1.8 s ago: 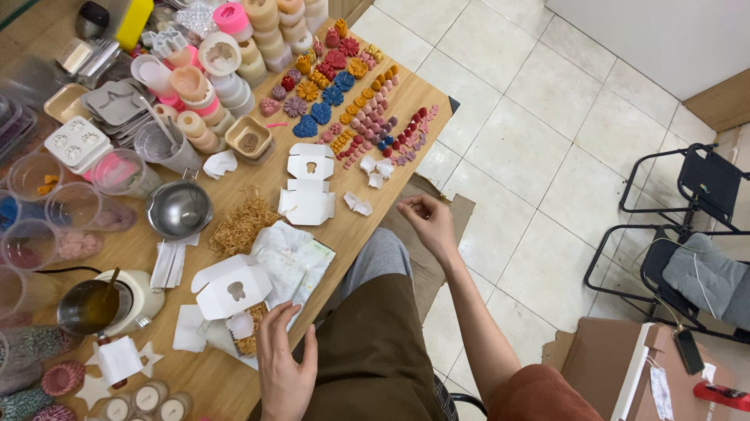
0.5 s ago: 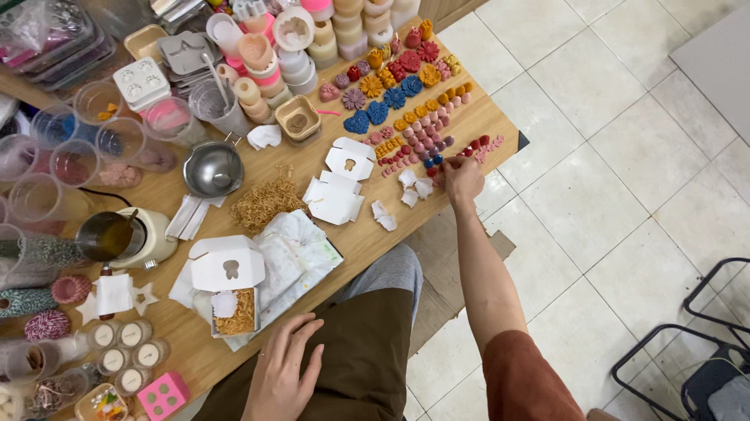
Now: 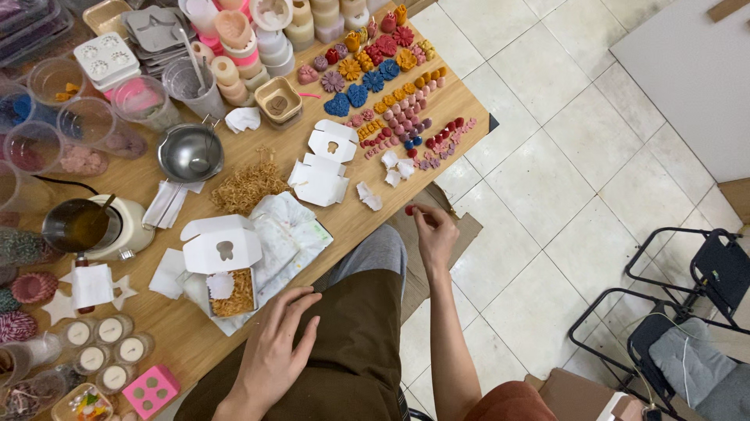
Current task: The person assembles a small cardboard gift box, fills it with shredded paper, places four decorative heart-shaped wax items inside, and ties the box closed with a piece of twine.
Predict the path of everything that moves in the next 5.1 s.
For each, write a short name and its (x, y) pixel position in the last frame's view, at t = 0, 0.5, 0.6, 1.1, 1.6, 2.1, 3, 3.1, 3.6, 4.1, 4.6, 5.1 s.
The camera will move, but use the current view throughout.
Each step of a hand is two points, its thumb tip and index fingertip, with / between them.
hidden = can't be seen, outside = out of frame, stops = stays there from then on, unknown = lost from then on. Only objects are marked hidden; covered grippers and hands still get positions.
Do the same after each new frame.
small white cardboard gift box: (225, 263) (225, 263) (225, 263) (227, 269) (228, 269) (219, 274) (201, 284) (198, 292) (193, 287) (193, 287) (193, 287) (197, 283)
red wax heart: (410, 210) (250, 285) (221, 296) (194, 307) (201, 302) (205, 302) (223, 294) stops
small white paper liner: (373, 202) (373, 202) (373, 202) (373, 202) (373, 202) (373, 202) (373, 202) (373, 202) (373, 202) (373, 202) (378, 199) (296, 265)
left hand: (316, 322)/(315, 295) (160, 345)/(137, 327) (169, 350)/(144, 327) (190, 336)/(154, 304) (194, 330)/(169, 303) (194, 328)/(167, 307) (194, 330)/(162, 306) (195, 335)/(157, 310) (202, 355)/(151, 325) (214, 355)/(177, 322) (203, 357)/(163, 325) (197, 341)/(202, 301)
right hand: (416, 209)/(416, 206) (256, 287)/(257, 277) (221, 302)/(222, 292) (184, 317)/(177, 308) (186, 314)/(183, 308) (187, 316)/(186, 309) (187, 320)/(187, 304) (204, 310)/(206, 296) (372, 207)/(386, 199) (372, 192)/(381, 190) (376, 200)/(388, 193) (285, 267)/(286, 263)

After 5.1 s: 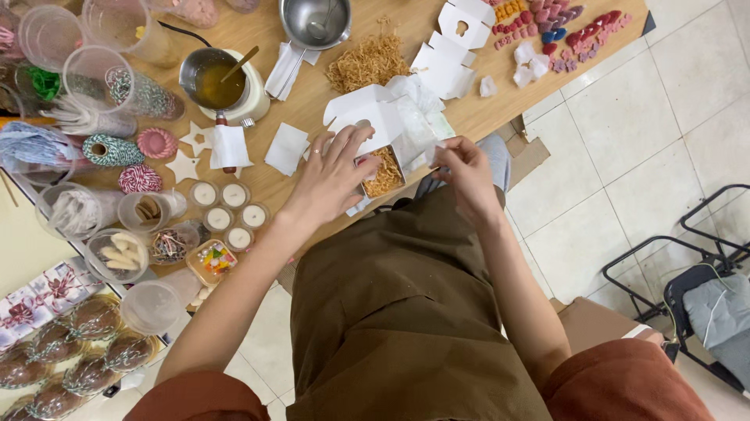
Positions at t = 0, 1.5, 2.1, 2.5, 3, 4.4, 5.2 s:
small white cardboard gift box: (370, 144) (369, 140) (374, 139) (381, 136) (379, 138) (379, 138) (377, 128)
red wax heart: (573, 39) (573, 39) (573, 39) (573, 39) (573, 62) (393, 157) (392, 145)
small white paper liner: (436, 154) (390, 159) (399, 150) stops
left hand: (356, 199)/(374, 162) (357, 189)/(377, 160) (365, 189)/(382, 164) (374, 193)/(401, 155) (431, 206)/(434, 174) (408, 252)/(407, 234) (382, 161)/(374, 139)
right hand: (441, 150)/(440, 147) (387, 157)/(406, 150) (424, 151)/(434, 140) (562, 91)/(565, 88) (576, 64)/(585, 58) (404, 157)/(402, 149) (401, 149)/(402, 144)

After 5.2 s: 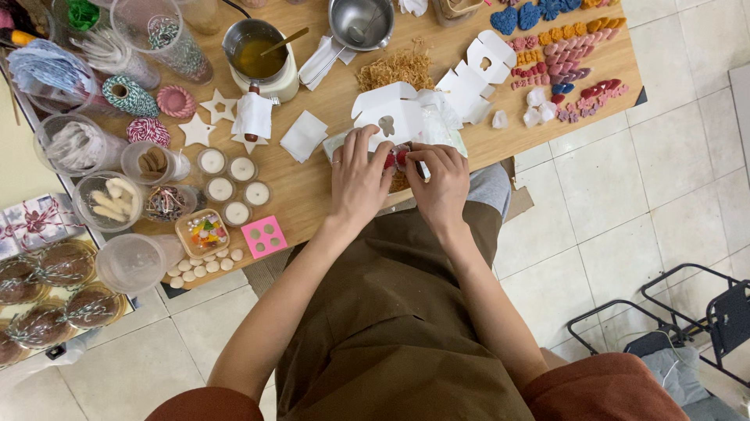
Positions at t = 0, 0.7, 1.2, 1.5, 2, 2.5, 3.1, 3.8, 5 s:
small white paper liner: (499, 119) (499, 119) (499, 119) (499, 119) (499, 119) (513, 116) (410, 172) (397, 172) (389, 170)
left hand: (390, 170)/(386, 148) (391, 166)/(384, 153) (391, 166)/(387, 150) (395, 168)/(391, 149) (385, 193)/(378, 167) (384, 190)/(376, 172) (388, 170)/(385, 169) (381, 162)/(381, 160) (372, 168)/(364, 147)
right hand: (411, 162)/(413, 156) (407, 160)/(411, 157) (407, 161)/(411, 149) (418, 160)/(430, 142) (517, 133)/(523, 129) (516, 115)/(517, 117) (410, 172)/(417, 167) (398, 178)/(408, 171) (391, 179)/(393, 169)

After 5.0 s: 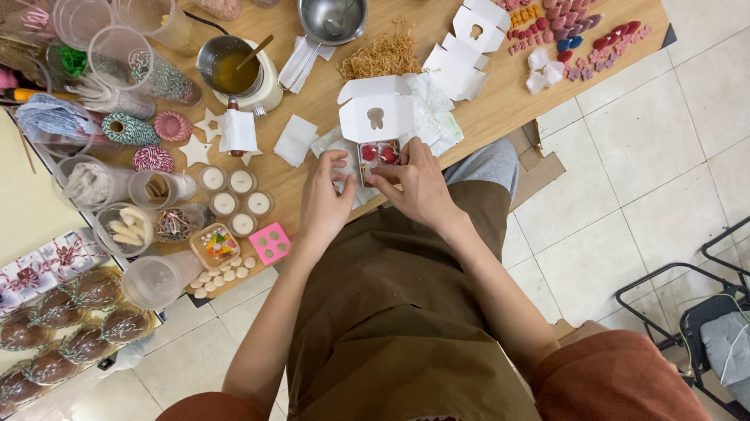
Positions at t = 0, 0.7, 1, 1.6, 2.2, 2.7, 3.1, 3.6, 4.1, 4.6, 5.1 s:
small white cardboard gift box: (377, 132) (378, 132) (377, 132) (379, 130) (396, 134) stops
red wax heart: (601, 43) (601, 43) (601, 43) (601, 43) (601, 43) (601, 70) (596, 54) (447, 156) (387, 172) stops
small white paper liner: (370, 174) (376, 172) (376, 172) (377, 170) (390, 174) stops
left hand: (353, 174)/(344, 154) (369, 175)/(352, 155) (368, 179)/(354, 157) (370, 177)/(362, 152) (406, 186)/(393, 159) (444, 193)/(439, 168) (453, 191)/(448, 168) (380, 175)/(362, 159) (385, 183)/(360, 161) (384, 177)/(363, 155) (382, 176)/(368, 156)
right hand: (373, 184)/(375, 173) (374, 213)/(375, 173) (366, 214)/(372, 174) (371, 211)/(375, 172) (618, 103)/(623, 95) (605, 68)/(613, 62) (605, 47)/(604, 43) (468, 157)/(467, 150) (398, 174)/(396, 164) (395, 175)/(393, 165) (391, 176)/(390, 167)

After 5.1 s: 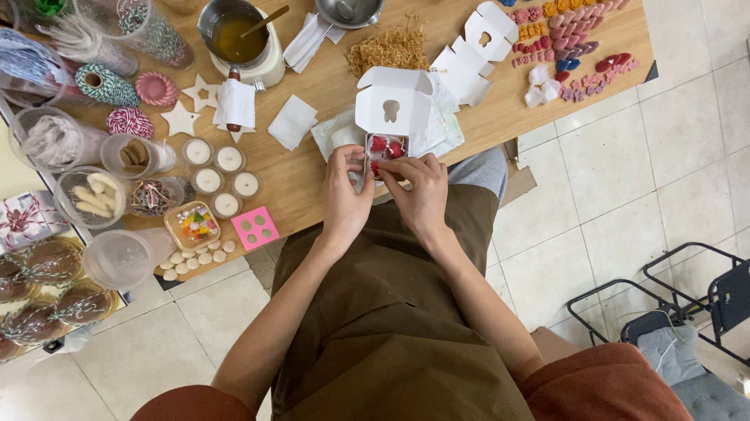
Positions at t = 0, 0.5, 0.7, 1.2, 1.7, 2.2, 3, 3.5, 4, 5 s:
small white paper liner: (533, 97) (533, 97) (533, 97) (533, 97) (532, 112) (495, 160) (445, 152) (446, 149) (443, 154) (441, 154)
left hand: (372, 172)/(360, 150) (385, 178)/(380, 147) (400, 186)/(404, 154) (409, 185)/(403, 146) (404, 183)/(400, 141) (387, 203)/(396, 149) (406, 186)/(415, 143) (397, 180)/(410, 155) (385, 163)/(415, 152) (392, 171)/(413, 161)
right hand: (383, 173)/(382, 164) (415, 175)/(419, 161) (472, 161)/(475, 151) (546, 111)/(550, 116) (527, 118)/(528, 118) (485, 166)/(485, 158) (442, 153)/(445, 148) stops

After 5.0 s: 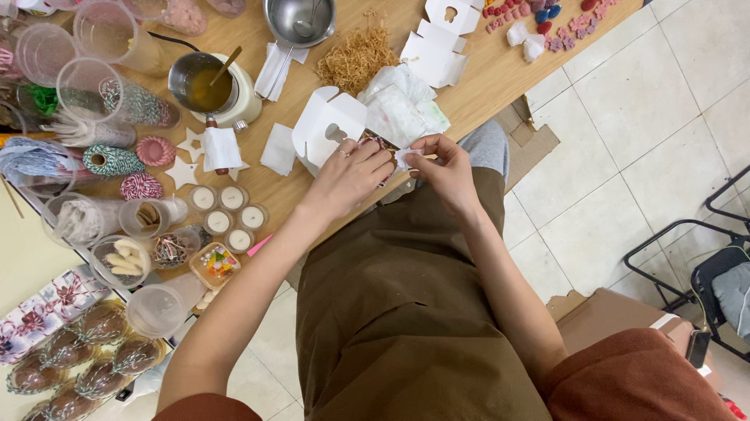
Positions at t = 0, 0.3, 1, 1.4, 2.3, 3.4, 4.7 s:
red wax heart: (588, 5) (588, 5) (588, 5) (588, 5) (588, 5) (588, 5) (446, 107)
small white paper liner: (405, 159) (408, 159) (392, 154) (386, 152) (385, 151) (384, 158) (384, 158)
left hand: (369, 182)/(385, 168) (368, 178)/(383, 171) (368, 174)/(381, 165) (368, 175)/(381, 166) (367, 175)/(379, 162) (441, 207)/(436, 175) (375, 190)/(362, 180)
right hand: (409, 157)/(413, 151) (409, 158)/(413, 150) (391, 149)/(399, 143) (387, 153)/(395, 135) (384, 152)/(393, 127) (600, 50)/(606, 46) (463, 106)/(461, 100)

